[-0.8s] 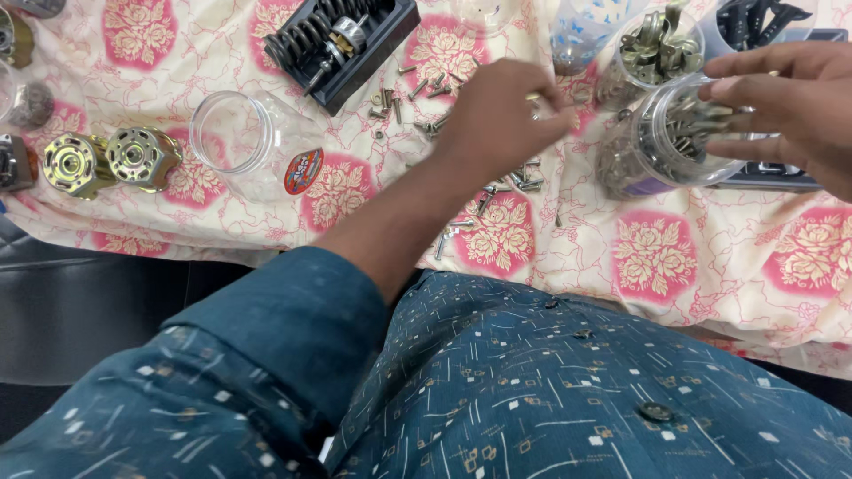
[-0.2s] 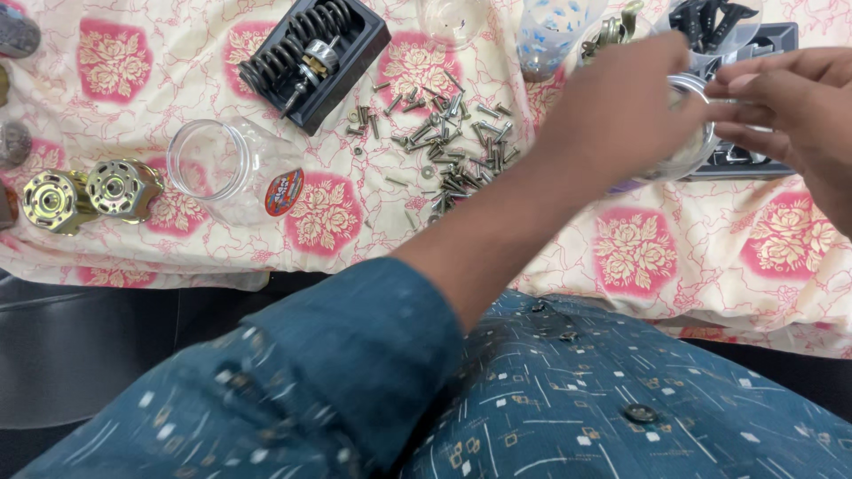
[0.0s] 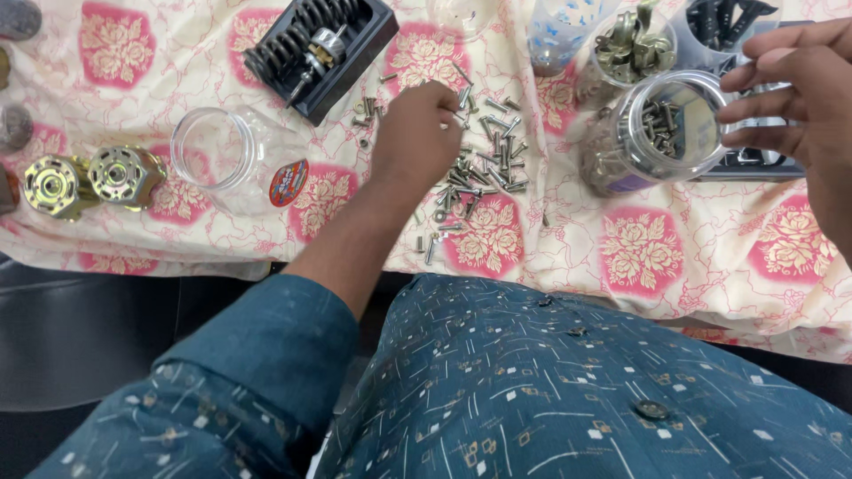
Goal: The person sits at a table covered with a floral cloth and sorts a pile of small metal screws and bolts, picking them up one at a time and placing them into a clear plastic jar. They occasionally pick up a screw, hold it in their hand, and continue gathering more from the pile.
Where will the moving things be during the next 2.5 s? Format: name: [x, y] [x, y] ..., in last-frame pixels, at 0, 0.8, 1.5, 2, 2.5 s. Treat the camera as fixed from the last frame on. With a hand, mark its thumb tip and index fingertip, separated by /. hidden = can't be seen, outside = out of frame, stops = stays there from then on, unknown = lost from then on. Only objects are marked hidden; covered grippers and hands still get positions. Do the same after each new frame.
small bunch of metal screws: hidden hidden [414, 128] [439, 110] [533, 138]
left hand: [457, 122]/[455, 104] [403, 150]/[398, 132] [401, 165]/[387, 152] [412, 137]/[399, 126] [500, 120]/[489, 56]
right hand: [777, 63]/[753, 56] [625, 112]/[605, 112] [419, 143]/[412, 123] [442, 91]/[429, 104] [553, 114]/[528, 120]

